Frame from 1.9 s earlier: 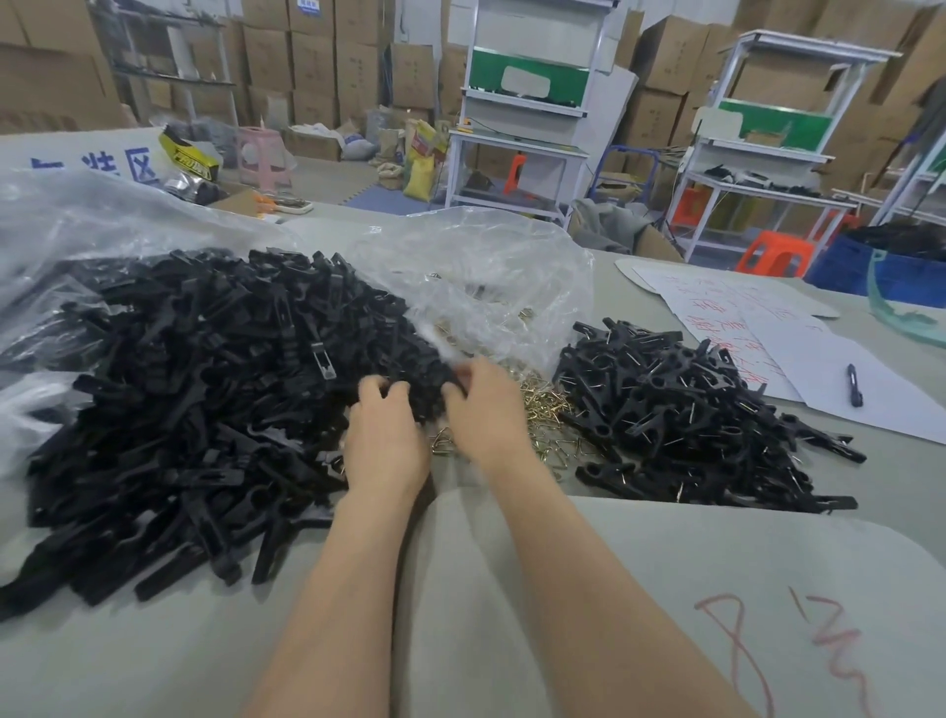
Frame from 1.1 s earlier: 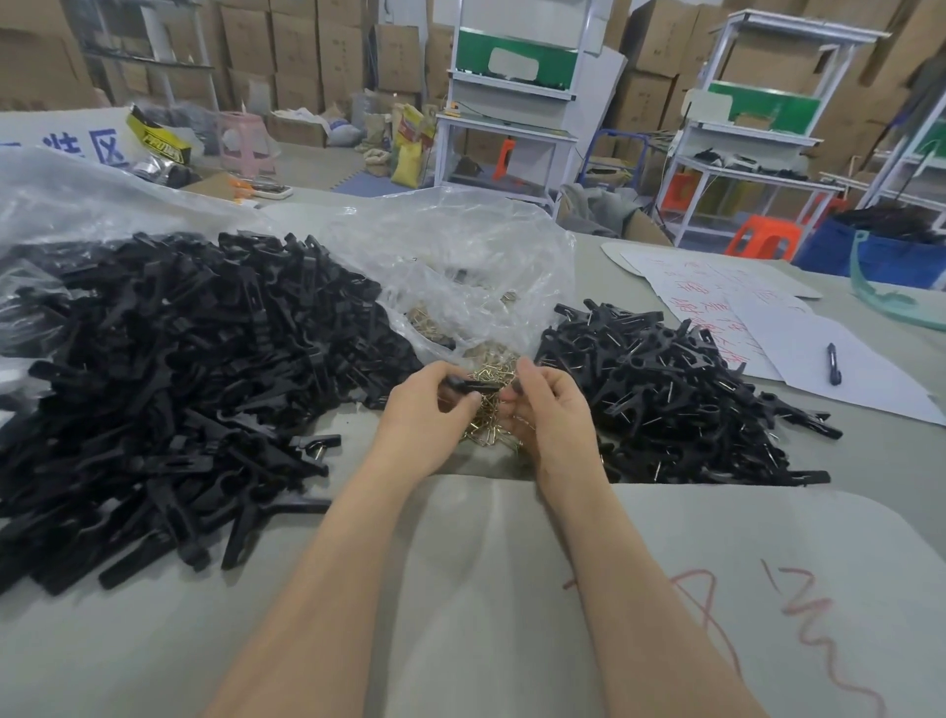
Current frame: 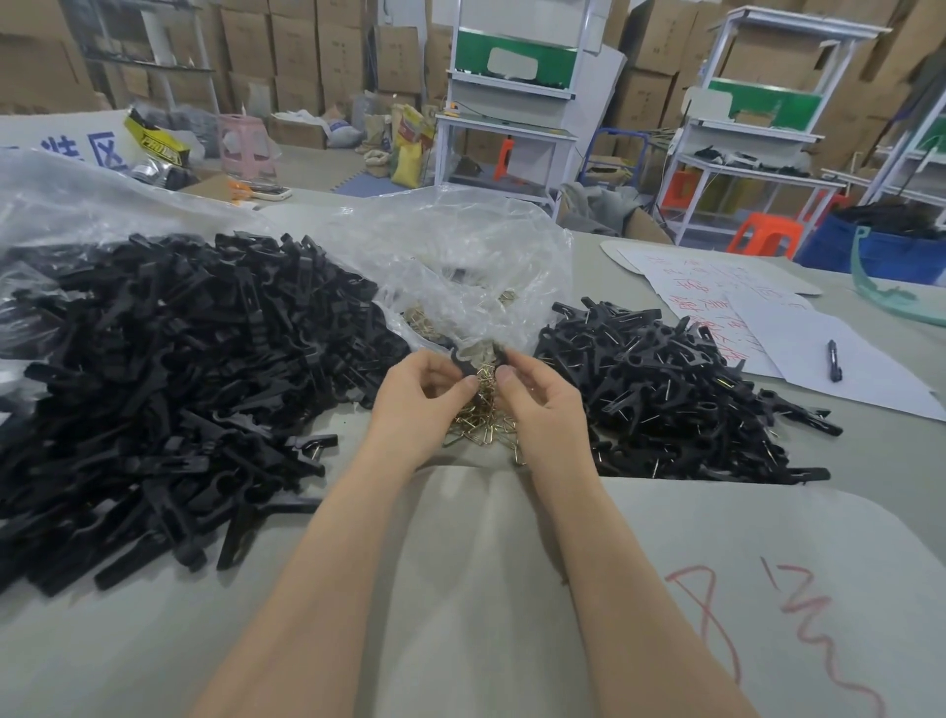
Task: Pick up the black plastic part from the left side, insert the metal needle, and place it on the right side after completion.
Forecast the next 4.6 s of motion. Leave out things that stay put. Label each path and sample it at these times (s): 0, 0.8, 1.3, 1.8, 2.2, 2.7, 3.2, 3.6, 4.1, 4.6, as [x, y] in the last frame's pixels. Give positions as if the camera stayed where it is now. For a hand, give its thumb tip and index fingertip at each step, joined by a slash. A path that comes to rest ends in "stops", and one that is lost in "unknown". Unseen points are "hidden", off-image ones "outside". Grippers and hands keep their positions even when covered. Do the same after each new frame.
black plastic clip half: [463, 366] [470, 363] [476, 374] [425, 335] [433, 334] [455, 338] [489, 376] stops
black plastic clip half: [500, 358] [482, 364] [499, 386] [435, 341] [444, 337] [469, 345] [496, 391] stops
metal wire spring: hidden hidden hidden hidden [494, 390] [522, 364] [539, 366] [535, 369] [527, 368] [506, 375]
left hand: [477, 378]/[463, 376] [481, 379]/[485, 372] [484, 361]/[485, 361] [408, 332]/[421, 337] [427, 343]/[438, 349] [449, 356]/[463, 361] [486, 401]/[488, 376] [482, 397]/[484, 378] [474, 397]/[476, 374] [474, 400]/[478, 375]
right hand: [495, 371]/[495, 345] [490, 376]/[482, 358] [498, 374]/[484, 388] [459, 425]/[484, 399] [497, 398]/[491, 384] [526, 364]/[534, 358] [548, 357]/[552, 358] [542, 367]/[539, 355] [538, 359]/[533, 357] [510, 366]/[507, 376]

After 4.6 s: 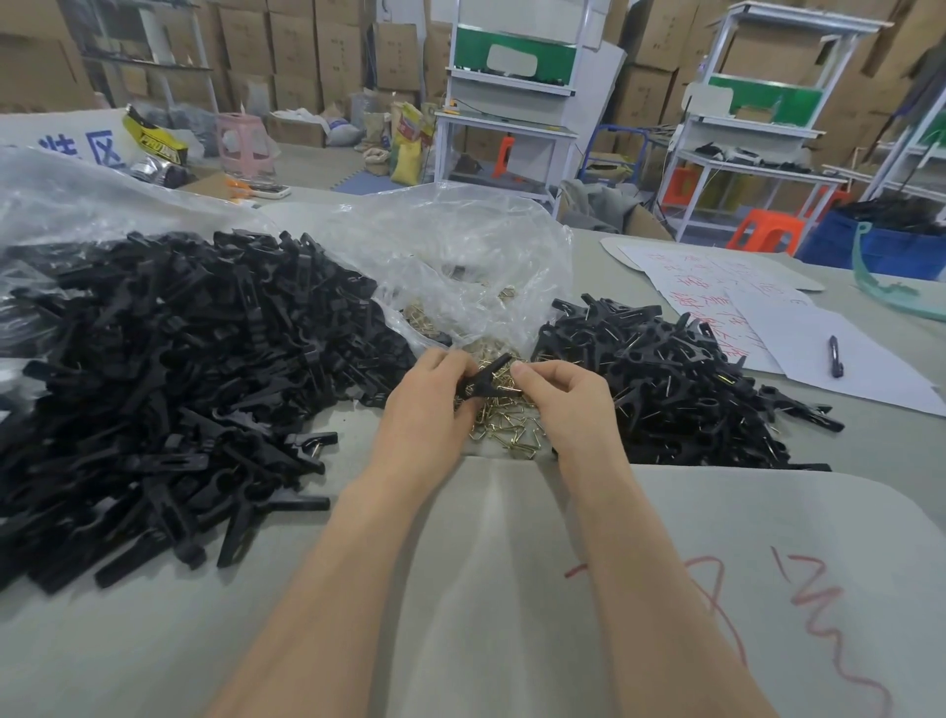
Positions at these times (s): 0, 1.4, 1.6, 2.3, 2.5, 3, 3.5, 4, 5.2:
black plastic clip half: [486, 373] [513, 381] [516, 380] hidden hidden hidden hidden hidden hidden
black plastic clip half: [492, 391] [516, 399] [516, 401] hidden hidden hidden hidden hidden hidden
black plastic clip half: hidden hidden hidden hidden hidden [441, 376] [516, 374] [502, 361] [491, 361]
left hand: [475, 397]/[479, 372] [518, 404]/[519, 373] [518, 404]/[516, 377] [395, 404]/[395, 369] [381, 408]/[387, 376] [389, 404]/[378, 383] [490, 372]/[494, 373] [458, 373]/[482, 352] [480, 372]/[481, 363]
right hand: [511, 363]/[508, 373] [507, 374]/[482, 388] [495, 377]/[482, 394] [554, 358]/[655, 302] [461, 395]/[457, 363] [439, 384]/[435, 359] [507, 386]/[497, 354] [495, 379]/[496, 354] [491, 373]/[483, 354]

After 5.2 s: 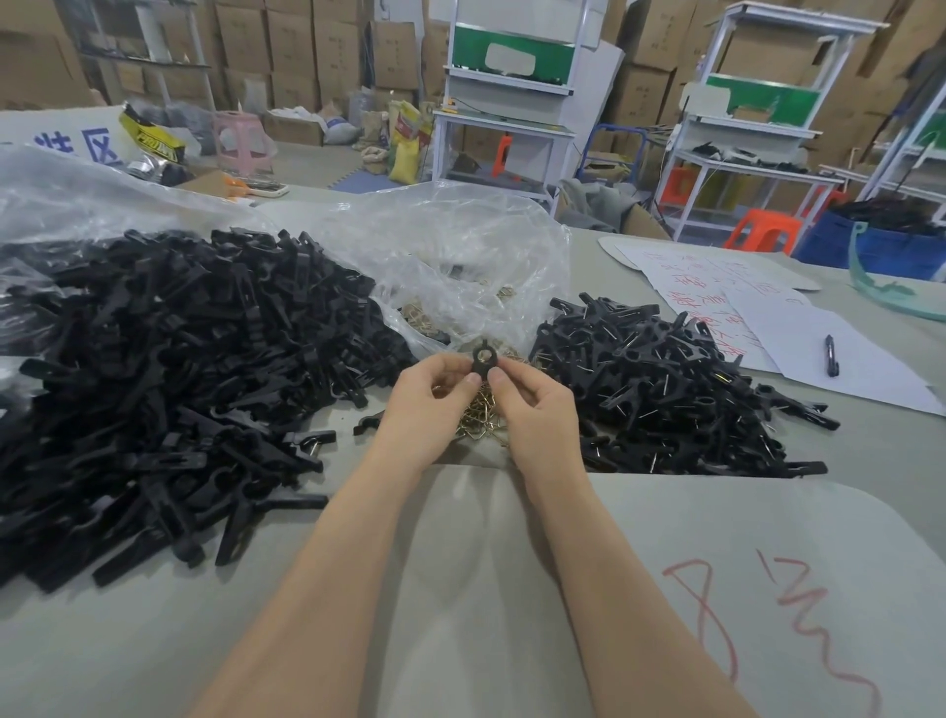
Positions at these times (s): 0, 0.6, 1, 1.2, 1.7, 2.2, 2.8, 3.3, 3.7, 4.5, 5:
black plastic clip half: [477, 360] [485, 365] [432, 343] [441, 346] [438, 347] [448, 345] [473, 353] [502, 362] [506, 366] [510, 369] [524, 365]
black plastic clip half: [489, 360] [496, 381] [441, 349] [451, 352] [454, 353] [460, 351] [483, 353] [512, 378] [515, 384] [518, 388] [532, 385]
metal wire spring: hidden hidden hidden hidden [518, 375] [517, 376] [529, 359] [528, 364] [528, 368] [531, 372] [541, 365]
left hand: [478, 371]/[480, 362] [488, 363]/[491, 353] [418, 338]/[424, 343] [427, 343]/[439, 348] [434, 349]/[447, 355] [441, 348]/[449, 353] [462, 356]/[455, 350] [503, 387]/[500, 363] [505, 391]/[506, 369] [504, 393]/[508, 368] [521, 397]/[526, 376]
right hand: [489, 372]/[481, 353] [497, 366]/[483, 359] [458, 426]/[472, 399] [479, 406]/[479, 406] [524, 380]/[511, 365] [527, 380]/[512, 369] [533, 356]/[529, 355] [531, 361]/[537, 367] [529, 364]/[536, 376] [533, 369]/[536, 380] [541, 359]/[520, 376]

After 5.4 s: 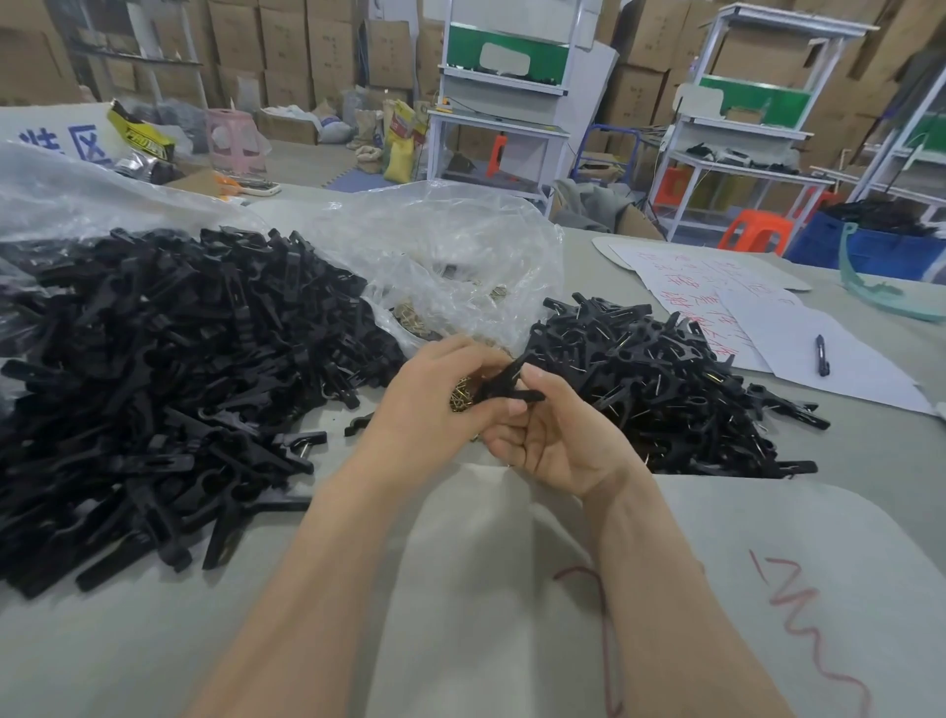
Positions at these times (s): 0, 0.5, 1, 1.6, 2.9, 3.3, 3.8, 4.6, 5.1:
black plastic clip half: [506, 376] [505, 390] [501, 384] [486, 391] [460, 369] [468, 381] [465, 382] [416, 350] [412, 346]
black plastic clip half: [514, 394] [512, 405] [509, 401] [497, 406] [473, 381] [482, 394] [477, 395] [431, 353] [428, 350]
metal wire spring: [520, 378] [520, 380] [519, 383] [508, 382] [509, 378] [507, 384] [533, 360] hidden hidden
left hand: [521, 399]/[518, 367] [518, 416]/[532, 376] [500, 414]/[508, 390] [493, 416]/[485, 403] [472, 394]/[465, 383] [472, 408]/[473, 396] [470, 408]/[466, 400] [434, 362]/[423, 359] [429, 358]/[415, 359]
right hand: [516, 371]/[479, 396] [511, 379]/[480, 398] [510, 369]/[469, 399] [504, 377]/[508, 402] [514, 379]/[510, 375] [513, 385]/[504, 373] [533, 365]/[531, 362] [499, 386]/[498, 356] [463, 415]/[474, 406]

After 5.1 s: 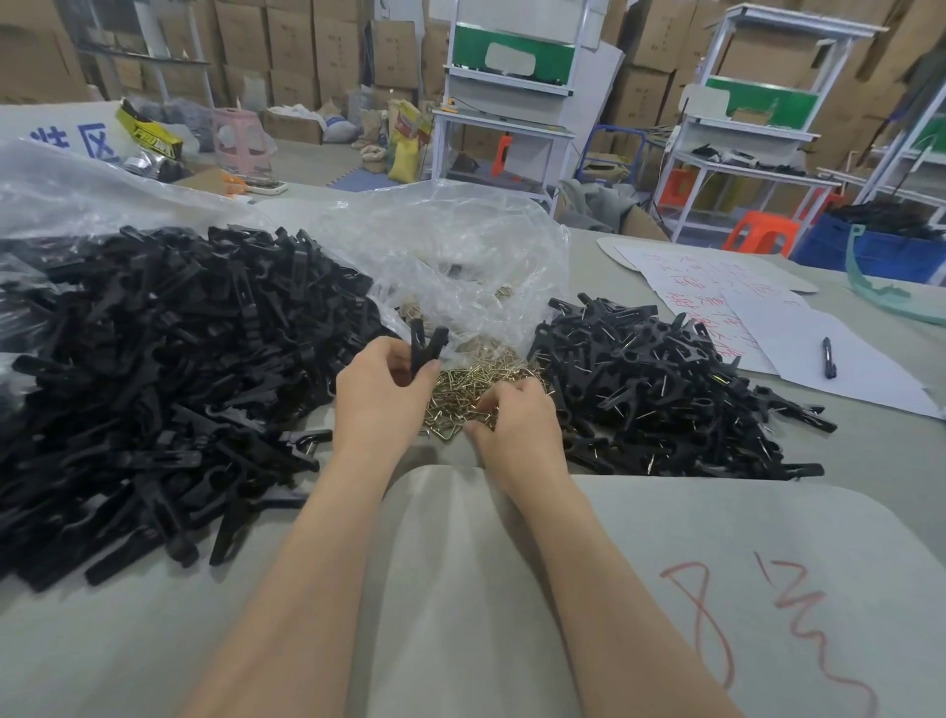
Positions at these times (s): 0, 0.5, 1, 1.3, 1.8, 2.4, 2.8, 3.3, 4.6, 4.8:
black plastic clip half: [417, 345] [471, 371] [479, 385] [480, 386] [487, 389] [507, 377] [507, 382] hidden hidden hidden
black plastic clip half: [433, 349] [479, 389] [485, 404] [485, 405] [491, 407] [518, 392] [523, 393] [605, 348] hidden hidden
metal wire spring: [476, 419] [508, 368] [503, 385] [500, 388] [504, 392] [524, 378] hidden hidden hidden hidden
black plastic clip half: hidden hidden hidden hidden hidden hidden hidden hidden [503, 333] [492, 349]
left hand: [434, 357]/[421, 357] [465, 398]/[476, 381] [463, 405]/[480, 381] [468, 406]/[480, 381] [475, 404]/[488, 386] [518, 400]/[510, 377] [522, 403]/[522, 377] [447, 361]/[436, 335] [452, 351]/[444, 321] [469, 367]/[461, 345]
right hand: [468, 414]/[479, 405] [515, 369]/[508, 350] [506, 382]/[516, 377] [504, 388]/[514, 382] [509, 388]/[516, 385] [516, 362]/[476, 391] [510, 368]/[474, 389] [562, 322]/[591, 326] [494, 352]/[507, 345] [485, 371]/[485, 361]

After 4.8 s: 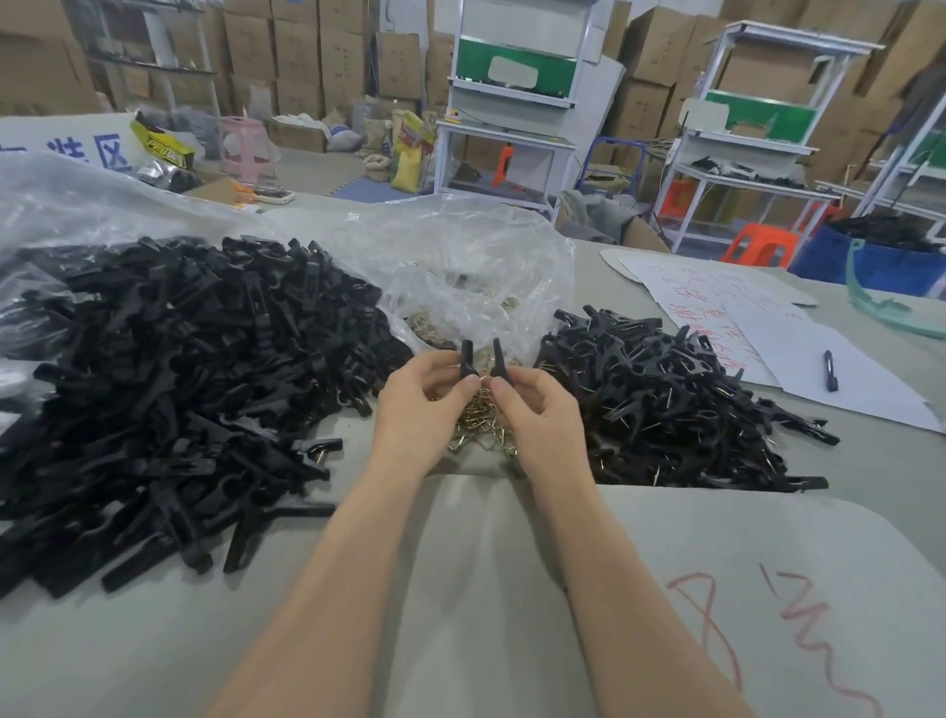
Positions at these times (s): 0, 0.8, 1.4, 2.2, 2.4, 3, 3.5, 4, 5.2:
black plastic clip half: [467, 360] [469, 369] [475, 372] [406, 337] [411, 348] [447, 365] [473, 379] [478, 381] [506, 394]
black plastic clip half: [500, 360] [490, 369] [496, 372] [416, 343] [423, 349] [460, 370] [482, 396] [483, 397] [516, 406]
metal wire spring: hidden hidden hidden hidden [468, 410] [511, 378] [497, 380] [493, 385] [522, 391]
left hand: [477, 377]/[470, 355] [472, 383]/[481, 368] [473, 378]/[472, 369] [419, 346]/[420, 357] [434, 360]/[429, 365] [463, 385]/[450, 380] [466, 402]/[477, 375] [473, 403]/[483, 380] [512, 413]/[514, 384]
right hand: [493, 381]/[493, 371] [484, 390]/[477, 378] [490, 381]/[488, 377] [441, 429]/[452, 421] [469, 400]/[468, 416] [515, 379]/[505, 383] [501, 373]/[496, 379] [493, 378]/[488, 392] [509, 382]/[465, 397]

